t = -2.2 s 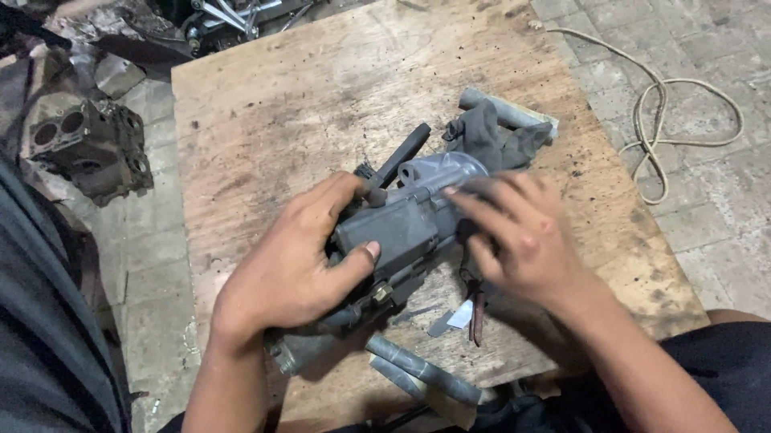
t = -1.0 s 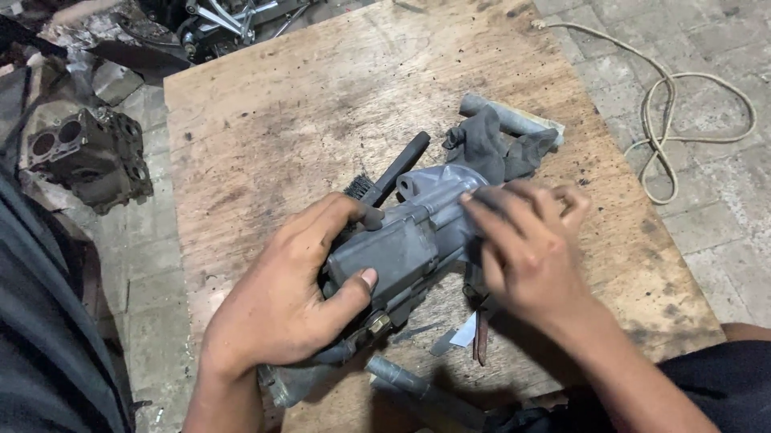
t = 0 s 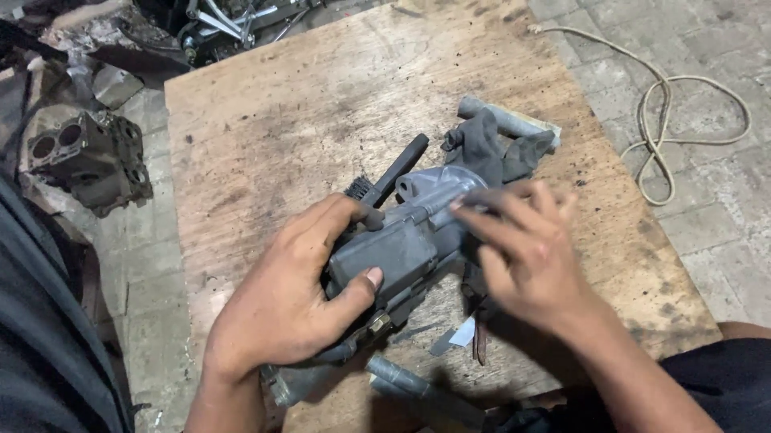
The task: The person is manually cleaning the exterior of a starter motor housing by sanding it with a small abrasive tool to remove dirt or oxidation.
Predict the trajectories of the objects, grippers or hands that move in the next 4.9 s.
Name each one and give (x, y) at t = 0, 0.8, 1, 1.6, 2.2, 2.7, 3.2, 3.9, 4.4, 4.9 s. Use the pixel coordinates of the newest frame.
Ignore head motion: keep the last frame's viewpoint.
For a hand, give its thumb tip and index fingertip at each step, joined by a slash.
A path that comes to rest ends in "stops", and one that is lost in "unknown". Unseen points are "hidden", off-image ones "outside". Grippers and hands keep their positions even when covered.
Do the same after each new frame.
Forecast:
small dark sandpaper piece: (476, 202) (479, 200) (464, 214) (470, 210) (489, 205) (473, 223) (468, 227) (469, 225) (458, 239) (460, 233)
right hand: (494, 238)/(450, 206) (495, 225)/(457, 205) (484, 255)/(444, 218) (487, 252)/(447, 213) (488, 241)/(475, 213) (468, 252)/(458, 229) (458, 241)/(458, 231) (471, 227)/(473, 219) (459, 239)/(458, 234) (461, 236)/(459, 226)

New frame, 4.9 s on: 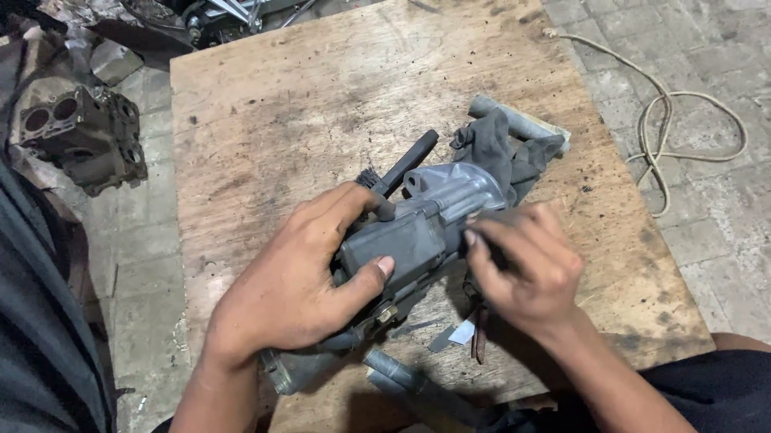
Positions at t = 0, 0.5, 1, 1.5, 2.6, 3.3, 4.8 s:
small dark sandpaper piece: (470, 229) (481, 216) (465, 232) (469, 227) (468, 222) (455, 238) (451, 246)
right hand: (471, 231)/(469, 222) (484, 218)/(485, 215) (466, 233)/(469, 232) (470, 229)/(473, 229) (470, 226)/(473, 217) (454, 240)/(452, 231) (453, 255)/(451, 243)

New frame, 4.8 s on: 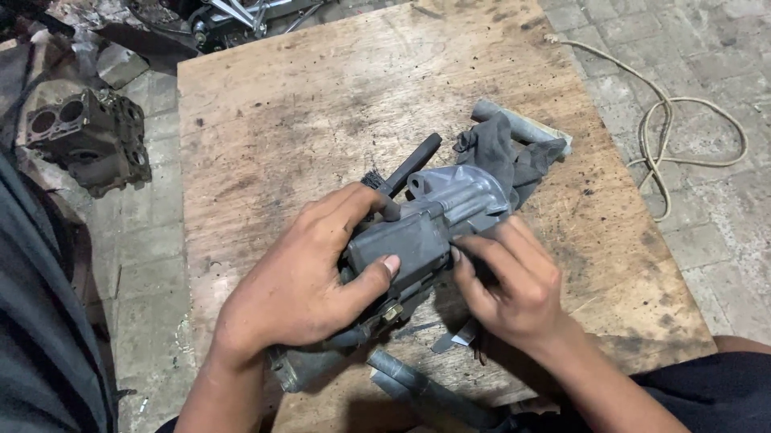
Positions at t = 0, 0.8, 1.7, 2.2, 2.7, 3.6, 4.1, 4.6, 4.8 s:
small dark sandpaper piece: (455, 244) (459, 241) (457, 243) (459, 241) (500, 199) (487, 224) (495, 220) stops
right hand: (457, 253)/(455, 242) (459, 243)/(459, 237) (459, 249)/(460, 238) (458, 243)/(458, 234) (504, 197)/(507, 194) (485, 222)/(487, 224) (498, 216)/(496, 211) (507, 226)/(505, 214) (503, 229)/(503, 221)

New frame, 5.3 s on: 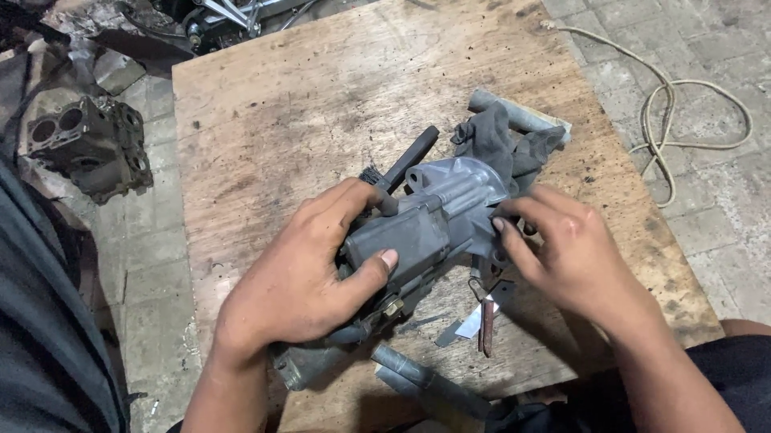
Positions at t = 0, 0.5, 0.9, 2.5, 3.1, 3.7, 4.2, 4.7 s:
gray starter motor: (396, 249) (395, 248) (395, 248) (374, 262) (389, 251) stops
small dark sandpaper piece: (499, 214) (499, 215) (500, 215) (505, 215) (499, 218) (483, 204) (495, 216) (491, 213)
left hand: (382, 263)/(388, 215) (383, 260)/(387, 215) (383, 261)/(387, 214) outside (411, 268)/(400, 205) (410, 264)/(402, 210) (389, 272)/(398, 217) (389, 273)/(398, 216)
right hand: (505, 223)/(503, 212) (508, 228)/(505, 211) (508, 230)/(505, 215) (515, 232)/(513, 217) (510, 233)/(502, 215) (493, 215)/(486, 199) (504, 229)/(496, 214) (501, 227)/(492, 212)

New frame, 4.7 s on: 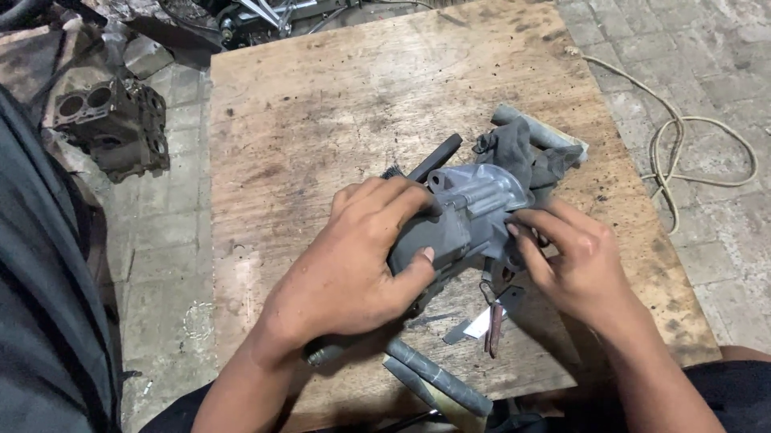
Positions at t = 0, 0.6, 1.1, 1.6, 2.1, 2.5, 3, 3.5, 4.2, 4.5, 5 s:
small dark sandpaper piece: (512, 221) (510, 223) (509, 223) (501, 209) (509, 219) (515, 229) (512, 221) (499, 219) (495, 222) (519, 228) (510, 223)
left hand: (424, 262)/(434, 212) (422, 261)/(431, 216) (426, 264)/(428, 213) (429, 266)/(434, 218) (428, 278)/(439, 218) stops
right hand: (520, 235)/(514, 220) (519, 239)/(511, 222) (521, 240)/(512, 225) (510, 222)/(504, 209) (521, 234)/(512, 218) (523, 241)/(515, 224) (519, 231)/(515, 216) (504, 230)/(502, 214) (499, 226)/(497, 221) (521, 237)/(524, 227) (512, 223)/(514, 219)

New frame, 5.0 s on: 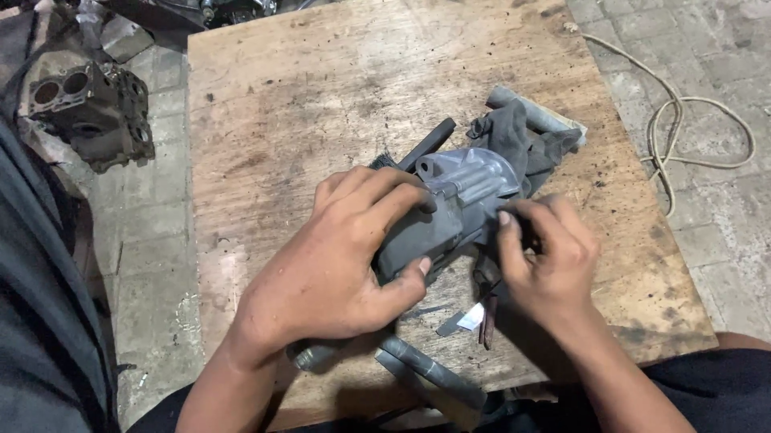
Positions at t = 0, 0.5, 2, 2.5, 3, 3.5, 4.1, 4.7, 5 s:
gray starter motor: (412, 236) (416, 235) (424, 245) (420, 255) (404, 268) stops
small dark sandpaper piece: (504, 210) (504, 202) (510, 200) (511, 201) (511, 194) (508, 197) (503, 200) (499, 201) (517, 187)
left hand: (416, 278)/(426, 210) (421, 276)/(430, 211) (450, 250)/(411, 205) (463, 257)/(412, 200) (437, 240)/(417, 200) (438, 242)/(418, 201) (437, 244)/(416, 201) (435, 246)/(415, 205) (439, 248)/(419, 206)
right hand: (506, 210)/(508, 206) (511, 208)/(508, 198) (517, 212)/(518, 190) (517, 210)/(510, 200) (517, 206)/(514, 192) (512, 209)/(510, 197) (507, 208)/(501, 195) (504, 209)/(501, 196) (523, 196)/(522, 183)

